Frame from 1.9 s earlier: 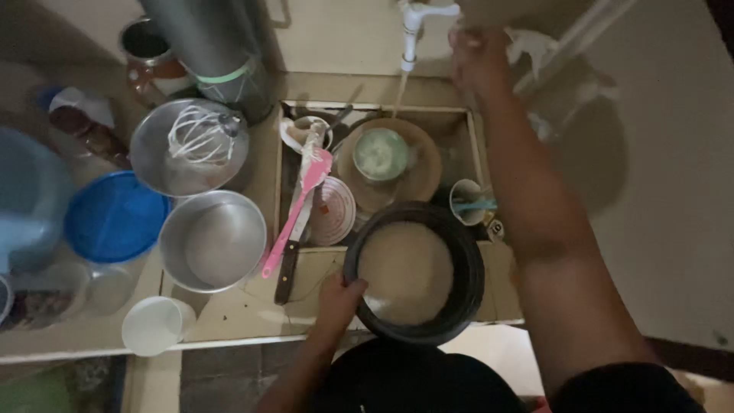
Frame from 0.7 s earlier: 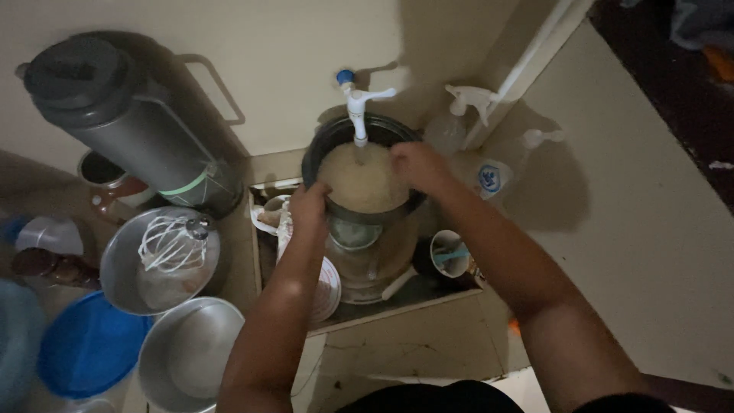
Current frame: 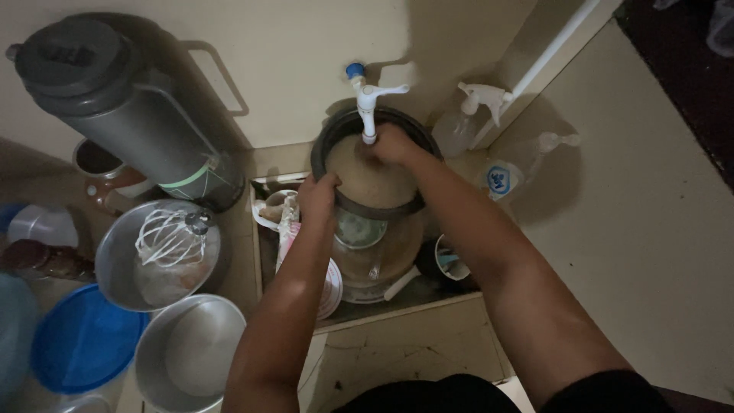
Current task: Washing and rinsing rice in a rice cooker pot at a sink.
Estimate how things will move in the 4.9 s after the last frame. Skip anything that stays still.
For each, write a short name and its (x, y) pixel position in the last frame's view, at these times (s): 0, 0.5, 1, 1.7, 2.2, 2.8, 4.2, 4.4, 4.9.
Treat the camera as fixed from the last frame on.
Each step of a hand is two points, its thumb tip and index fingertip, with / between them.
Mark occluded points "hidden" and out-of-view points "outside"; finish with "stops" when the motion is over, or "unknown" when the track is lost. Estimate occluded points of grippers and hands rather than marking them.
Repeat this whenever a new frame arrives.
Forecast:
black rice cooker pot: (375, 165) (372, 162) (374, 163) (379, 161) (390, 168) (389, 165) (371, 165) (376, 168) (368, 177)
left hand: (335, 178)/(335, 175) (333, 175)/(333, 171) (334, 176)/(334, 169) (339, 172)/(339, 171) (342, 165)/(335, 181) (377, 143)/(368, 136) (389, 161)/(367, 142) (383, 154)/(368, 144) (386, 161)/(367, 141)
right hand: (361, 151)/(364, 148) (392, 135)/(390, 126) (424, 127)/(431, 135) (438, 138)/(424, 148) (438, 166)/(430, 158) (439, 168)/(432, 160) (426, 174)/(420, 169) (427, 177)/(419, 173) (422, 183)/(420, 171)

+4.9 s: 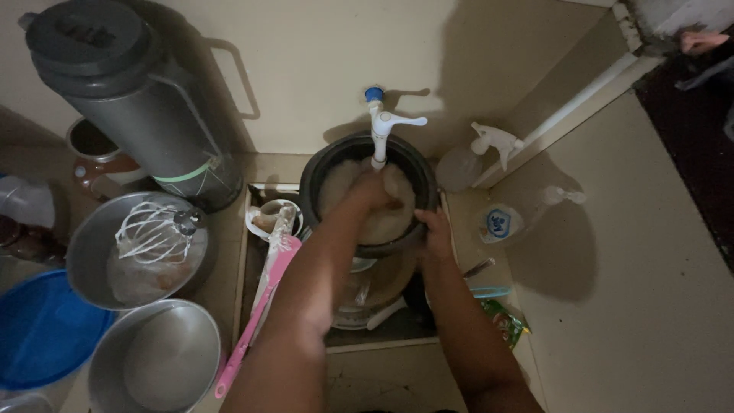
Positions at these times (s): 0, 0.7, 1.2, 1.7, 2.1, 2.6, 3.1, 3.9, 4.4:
black rice cooker pot: (368, 195) (379, 193) (391, 187) (376, 185) (366, 189) (378, 188) (365, 195) (371, 198) (381, 189)
left hand: (389, 183)/(373, 159) (384, 195)/(374, 172) (384, 202)/(372, 178) (381, 190)/(369, 188) (396, 216)/(402, 171) (372, 185)/(365, 181) (376, 191)/(367, 182) (386, 203)/(373, 193) (379, 225)/(378, 193)
right hand: (422, 210)/(421, 198) (428, 210)/(423, 199) (441, 207)/(434, 193) (424, 206)/(419, 202) (417, 210)/(415, 193) (427, 207)/(424, 194) (418, 212)/(417, 198) (422, 215)/(421, 205) (432, 212)/(426, 199)

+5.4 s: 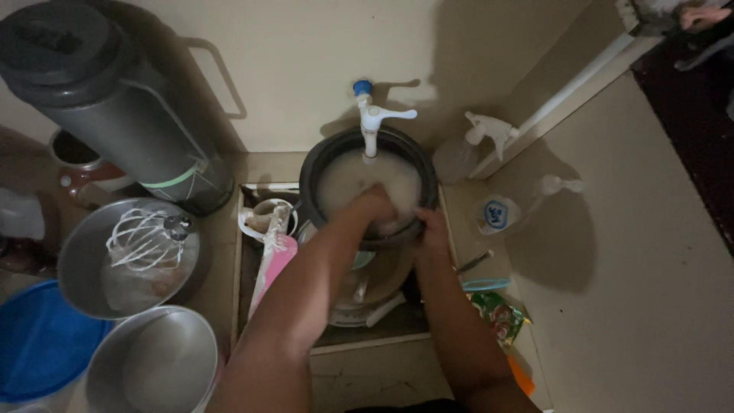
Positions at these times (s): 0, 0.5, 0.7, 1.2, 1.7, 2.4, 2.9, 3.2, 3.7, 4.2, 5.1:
black rice cooker pot: (368, 187) (363, 195) (359, 196) (378, 190) (366, 195) (371, 193) (374, 193) (379, 200) (429, 279) (442, 386) (456, 404)
left hand: (384, 218)/(374, 187) (371, 224)/(362, 196) (381, 212)/(371, 185) (379, 206)/(369, 182) (383, 202)/(374, 185) (393, 184)/(388, 174) (394, 179)/(391, 182) (374, 212)/(371, 209) (390, 202)/(388, 196) (386, 169)/(384, 167) (362, 236)/(358, 223)
right hand: (422, 212)/(419, 205) (414, 216)/(420, 193) (412, 217)/(410, 205) (429, 214)/(422, 197) (415, 216)/(412, 195) (420, 214)/(429, 185) (424, 217)/(417, 202) (434, 221)/(424, 210) (482, 293)/(473, 268) outside/(481, 400) (404, 188)/(401, 196)

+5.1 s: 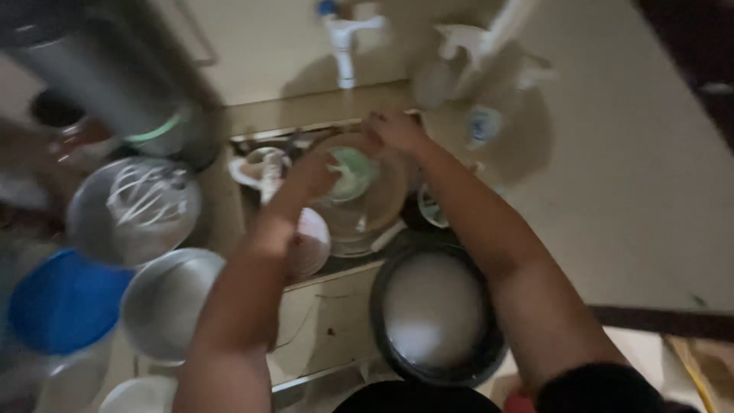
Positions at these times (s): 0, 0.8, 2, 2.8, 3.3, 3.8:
black rice cooker pot: (438, 313) (438, 313) (438, 313) (454, 297) (450, 291) (448, 287)
left hand: (339, 177)/(334, 165) (356, 200)/(353, 175) (392, 162)/(386, 140) (405, 267)/(415, 249) (401, 263)/(412, 242) (400, 258)/(411, 240)
right hand: (369, 119)/(370, 129) (399, 141)/(407, 136) (428, 324)/(439, 275) (438, 311)/(443, 302) (451, 281)/(435, 268) (424, 301)/(421, 292)

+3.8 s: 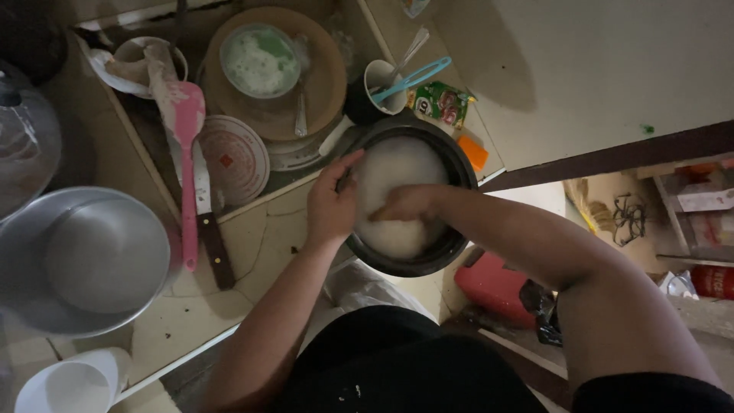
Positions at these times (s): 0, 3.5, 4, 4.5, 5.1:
black rice cooker pot: (405, 198) hidden hidden (377, 215) (386, 215)
right hand: (379, 216)/(373, 208) (334, 203)/(328, 204) (383, 221)/(384, 225) (380, 207)/(379, 180) (354, 253)/(352, 249)

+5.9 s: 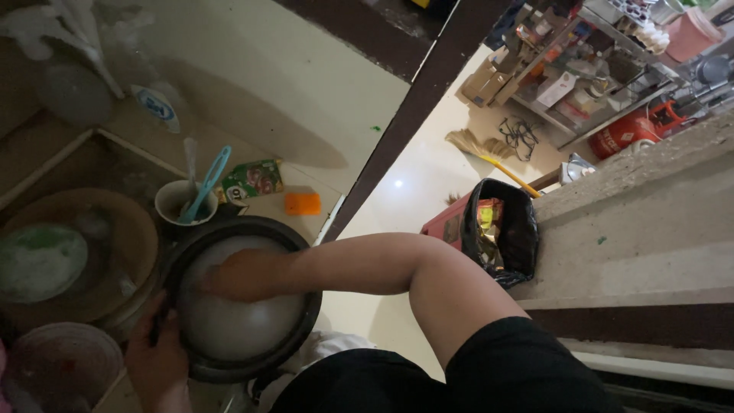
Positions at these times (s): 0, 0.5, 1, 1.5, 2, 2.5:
black rice cooker pot: (242, 298) (238, 300) (234, 302) (233, 314) (228, 319) (224, 315)
left hand: (169, 313)/(166, 298) (162, 310)/(160, 295) (156, 315)/(155, 298) (152, 324)/(152, 311) (149, 330)/(146, 318) (145, 329)/(138, 315)
right hand: (220, 298)/(210, 293) (192, 325)/(190, 321) (236, 335)/(215, 326) (221, 327)/(223, 319) (201, 333)/(175, 319) (206, 324)/(214, 296)

